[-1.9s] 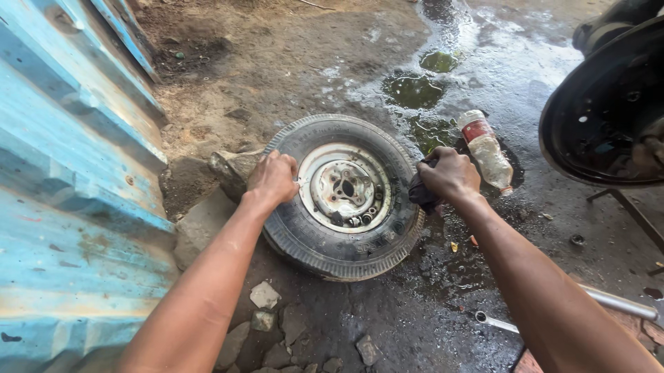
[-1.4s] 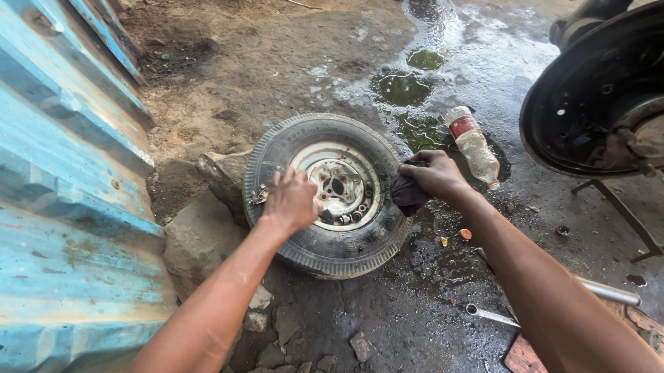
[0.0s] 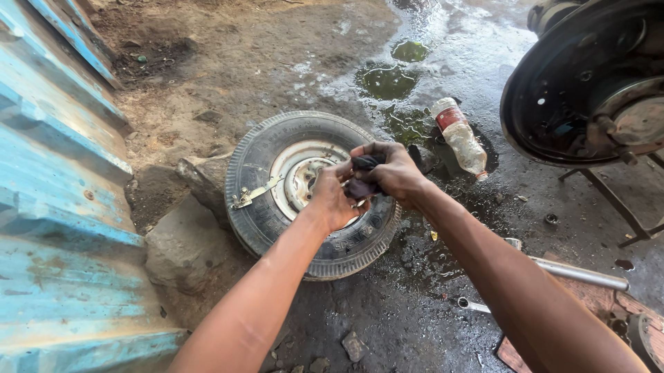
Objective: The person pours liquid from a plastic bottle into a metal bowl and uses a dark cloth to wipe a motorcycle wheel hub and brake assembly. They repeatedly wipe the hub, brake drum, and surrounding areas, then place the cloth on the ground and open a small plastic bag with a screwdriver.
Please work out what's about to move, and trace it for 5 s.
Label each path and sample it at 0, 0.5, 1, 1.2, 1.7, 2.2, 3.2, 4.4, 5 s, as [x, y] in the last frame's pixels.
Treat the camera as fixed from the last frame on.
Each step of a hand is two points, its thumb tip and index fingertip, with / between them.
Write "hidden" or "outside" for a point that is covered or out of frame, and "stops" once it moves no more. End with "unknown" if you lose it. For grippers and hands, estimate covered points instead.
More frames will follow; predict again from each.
dark cloth: [362, 178] [365, 191] [362, 197] [358, 199] [361, 196] [373, 181] [377, 180] [408, 177] [411, 182]
left hand: [348, 161]/[360, 170] [342, 160]/[356, 169] [337, 164]/[372, 174] [347, 161]/[379, 171] [333, 168]/[360, 170] [348, 176]/[366, 176] [360, 185]/[376, 182] [329, 242]/[321, 231] [298, 216]/[300, 211]
right hand: [356, 171]/[352, 154] [362, 184]/[350, 172] [367, 187]/[345, 181] [363, 186]/[354, 179] [378, 193]/[342, 161] [391, 178]/[362, 160] [393, 169]/[369, 149] [422, 157]/[403, 146] [422, 165]/[405, 154]

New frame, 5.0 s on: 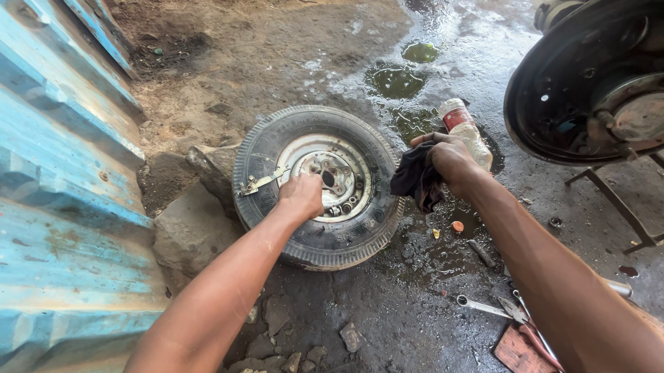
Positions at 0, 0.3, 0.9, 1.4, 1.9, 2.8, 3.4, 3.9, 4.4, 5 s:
dark cloth: [416, 174] [415, 177] [374, 182] [363, 177] [373, 179] [384, 178] [379, 163] [412, 160] [399, 176] [384, 155]
small dark metal nut: hidden hidden hidden hidden hidden hidden hidden [342, 150] [366, 148] [317, 152]
left hand: [306, 204]/[309, 200] [305, 204]/[316, 198] [372, 180]/[366, 169] [337, 164]/[365, 152] [354, 151]/[379, 153] [358, 160]/[372, 165] [381, 171]/[374, 163] [337, 154]/[335, 146] [366, 151]/[363, 143] [314, 155]/[316, 139]
right hand: [427, 157]/[412, 146] [424, 162]/[410, 149] [377, 147]/[358, 151] [362, 148]/[354, 143] [377, 164]/[366, 149] [380, 156]/[378, 149] [390, 146]/[374, 147] [429, 131]/[416, 138] [389, 142]/[387, 145] [438, 144]/[430, 136]

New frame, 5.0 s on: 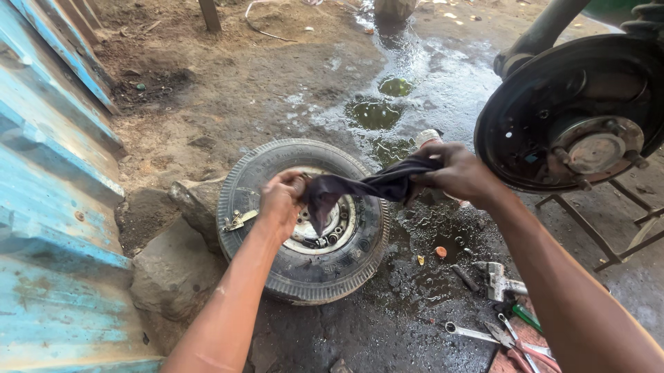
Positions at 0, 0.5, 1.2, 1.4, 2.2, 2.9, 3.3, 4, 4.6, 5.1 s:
dark cloth: [368, 186] [403, 211] [388, 216] [388, 219] [389, 218] [383, 229] [383, 229] [376, 226] [377, 234] [376, 207]
small dark metal nut: [302, 184] [363, 170] [379, 177] [380, 181] [378, 182] [376, 187] [373, 187] [367, 187] [366, 193] [350, 210]
left hand: [299, 187]/[301, 172] [363, 181]/[361, 165] [378, 180]/[379, 172] [384, 185]/[384, 179] [377, 189]/[375, 181] [383, 195]/[380, 185] [383, 210]/[365, 176] [374, 195]/[348, 158] [372, 196]/[355, 158] [349, 218]/[340, 173]
right hand: [419, 176]/[410, 168] [409, 173]/[400, 161] [404, 184]/[389, 173] [410, 178]/[395, 168] [405, 176]/[391, 175] [387, 182]/[382, 180] [382, 178]/[376, 181] [383, 181]/[376, 177] [369, 197]/[368, 200] [403, 137]/[400, 147]

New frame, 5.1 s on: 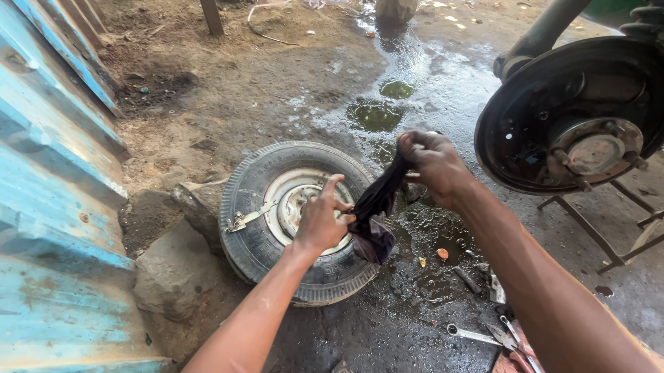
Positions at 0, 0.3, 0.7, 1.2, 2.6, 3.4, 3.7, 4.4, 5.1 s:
dark cloth: [376, 207] [402, 208] [395, 213] [393, 217] [377, 221] [375, 222] [375, 226] [375, 225] [375, 238]
small dark metal nut: [350, 211] hidden hidden hidden hidden hidden [279, 253] stops
left hand: [349, 219]/[340, 175] [316, 222]/[320, 214] [269, 254]/[282, 245] [300, 241]/[307, 237] [376, 200]/[369, 163] [369, 203]/[377, 184] [367, 189]/[364, 180] [366, 175]/[373, 185] [347, 197]/[360, 202]
right hand: [402, 139]/[398, 149] [413, 131]/[408, 138] [403, 146]/[398, 155] [404, 154]/[400, 163] [389, 193]/[377, 171] [382, 193]/[374, 176] [378, 191]/[375, 185] [373, 187]/[365, 185] [366, 212]/[365, 209]

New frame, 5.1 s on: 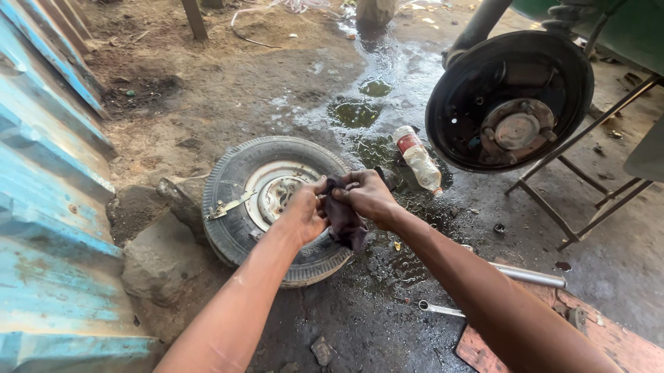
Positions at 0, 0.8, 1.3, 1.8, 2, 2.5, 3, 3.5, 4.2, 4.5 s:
dark cloth: [344, 216] [342, 218] [346, 214] [345, 211] [349, 215] [348, 220] [346, 223] [346, 225] [363, 196] [361, 196]
small dark metal nut: hidden hidden hidden [326, 187] [322, 185] [331, 186] [343, 187] [344, 185] [345, 217] [329, 204]
left hand: [320, 180]/[333, 185] [322, 182]/[315, 193] [339, 197]/[336, 192] [317, 192]/[320, 182] [314, 186]/[319, 181] [331, 190]/[327, 181] [345, 194]/[344, 186] [344, 192]/[343, 185] [355, 224]/[349, 219] [331, 206]/[329, 197]
right hand: [335, 191]/[335, 189] [339, 191]/[335, 189] [351, 181]/[343, 180] [360, 174]/[351, 174] [367, 178]/[358, 171] [368, 185]/[359, 186] [357, 183]/[346, 181] [354, 180]/[348, 176] [363, 146]/[359, 147] [381, 134]/[375, 135]

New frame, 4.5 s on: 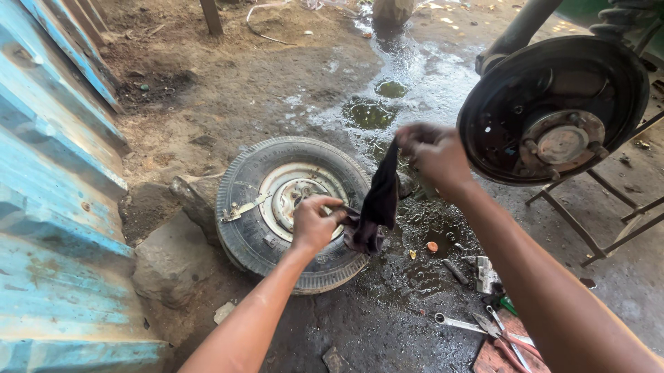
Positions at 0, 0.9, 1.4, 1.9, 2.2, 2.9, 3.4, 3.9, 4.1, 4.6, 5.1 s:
dark cloth: [379, 205] [363, 230] [372, 218] [367, 232] [367, 232] [368, 224] [365, 225] [365, 228] [362, 223] [368, 223] [362, 226]
small dark metal nut: [342, 211] [347, 199] [334, 213] [347, 200] [352, 196] [263, 222] hidden hidden hidden hidden hidden
left hand: [345, 214]/[343, 205] [358, 202]/[353, 200] [338, 219]/[335, 216] [359, 205]/[351, 209] [359, 212]/[353, 214] [267, 226]/[266, 218] [258, 243]/[258, 222] [283, 222]/[283, 206] [282, 211]/[281, 198] [295, 212]/[302, 200] [351, 204]/[342, 192]
right hand: [402, 142]/[395, 143] [355, 195]/[350, 196] [379, 156]/[373, 156] [351, 201]/[351, 200] [354, 196]/[352, 198] [379, 167]/[378, 170] [365, 180]/[363, 183] [361, 180]/[359, 182] [357, 177]/[356, 179] [381, 175]/[374, 181] [360, 179]/[352, 187]

